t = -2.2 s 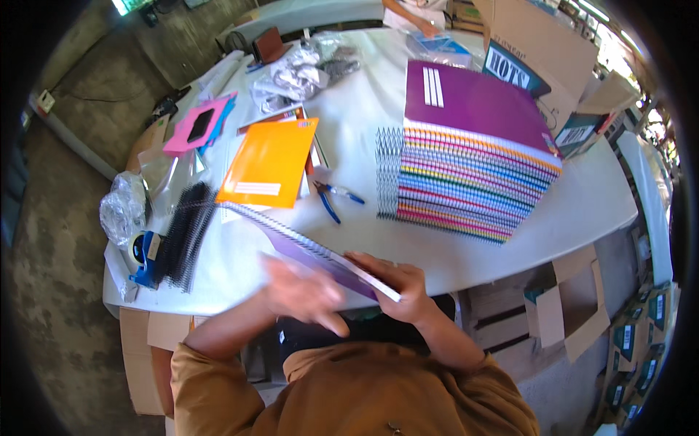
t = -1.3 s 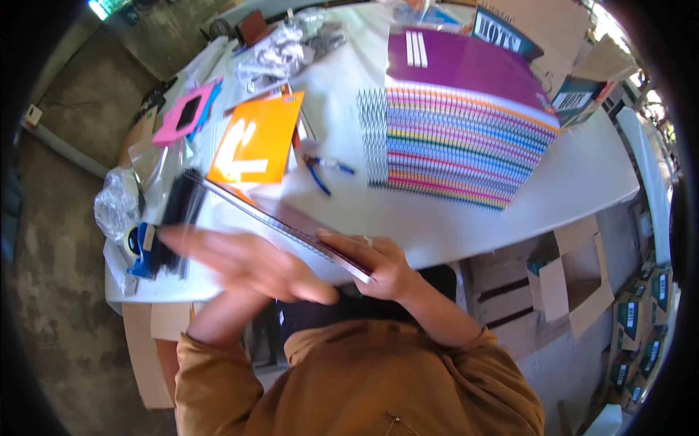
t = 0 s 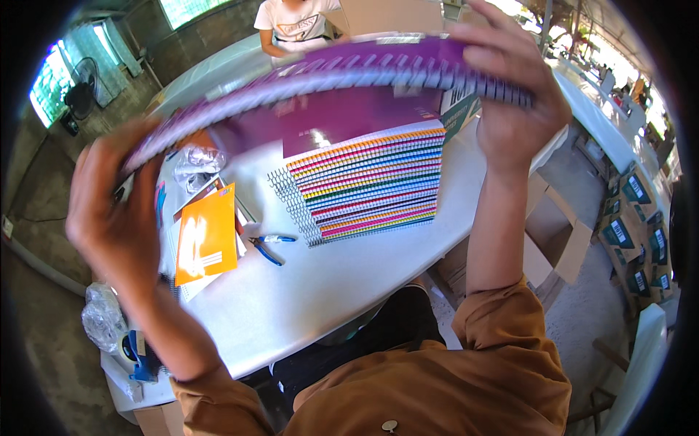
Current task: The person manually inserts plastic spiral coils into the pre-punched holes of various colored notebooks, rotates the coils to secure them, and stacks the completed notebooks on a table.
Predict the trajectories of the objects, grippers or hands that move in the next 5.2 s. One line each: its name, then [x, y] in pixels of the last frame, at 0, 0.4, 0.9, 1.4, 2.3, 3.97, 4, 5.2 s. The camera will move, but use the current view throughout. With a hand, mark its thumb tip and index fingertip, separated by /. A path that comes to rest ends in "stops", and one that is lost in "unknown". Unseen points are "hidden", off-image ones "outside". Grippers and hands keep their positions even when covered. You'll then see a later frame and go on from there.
purple notebook: [328, 98] [344, 111] stops
orange notebook: [206, 235] [206, 235] [206, 235] [227, 278] [275, 289] [257, 298] [258, 298] [263, 300]
black spiral coil: [322, 82] [350, 140] stops
black spiral coil: hidden hidden hidden hidden hidden [176, 333] [174, 334] [173, 350]
left hand: [154, 165]/[146, 137] [278, 145]/[278, 143] [240, 186]/[229, 169] [251, 313]/[251, 305] [242, 317]/[226, 305] [175, 310]/[162, 309] [176, 310]/[164, 308] [179, 303]/[183, 313]
right hand: [457, 75]/[444, 59] [432, 106]/[421, 98] [451, 127]/[450, 115] [307, 327]/[285, 302] [327, 279]/[325, 268] [316, 272]/[299, 263] [317, 272]/[301, 262] [332, 276]/[318, 269]

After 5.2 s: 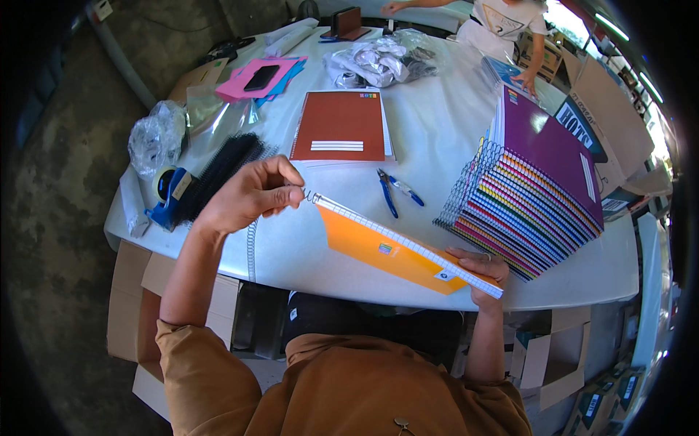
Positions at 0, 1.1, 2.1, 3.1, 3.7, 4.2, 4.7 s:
orange notebook: [393, 247] [392, 251] [390, 253] [374, 268] [386, 278] [374, 255] [369, 274]
black spiral coil: [252, 227] [235, 227] [308, 189] [272, 205] [326, 233] [308, 185] [297, 223]
left hand: [304, 185]/[296, 197] [298, 222]/[315, 192] [342, 240]/[330, 177] [354, 290]/[338, 250] [364, 271]/[348, 217] [373, 283]/[361, 224] [326, 301]/[373, 275]
right hand: [463, 273]/[459, 259] [454, 270]/[452, 254] [442, 284]/[439, 263] [419, 298]/[423, 276] [418, 295]/[418, 274] [411, 287]/[415, 262] [403, 298]/[404, 277]

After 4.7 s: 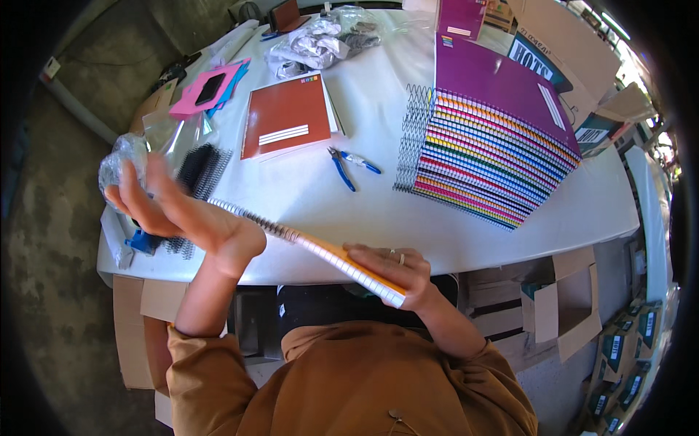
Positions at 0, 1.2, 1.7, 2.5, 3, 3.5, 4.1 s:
orange notebook: [322, 253] [323, 227] [310, 222] [376, 267] [556, 53] [545, 38] [510, 88]
black spiral coil: [251, 218] [296, 219] [316, 207] [378, 234] hidden [564, 78] [505, 118]
left hand: [292, 288]/[338, 255] [376, 300]/[349, 245] [395, 316]/[395, 250] [333, 264]/[326, 177] [453, 19]/outside [512, 65]/[540, 50] [441, 73]/[429, 82]
right hand: [365, 272]/[357, 250] [358, 266]/[357, 239] [360, 254]/[364, 219] [431, 278]/[440, 242] [663, 178]/[661, 144] [562, 135]/[584, 129] [578, 136]/[577, 133]

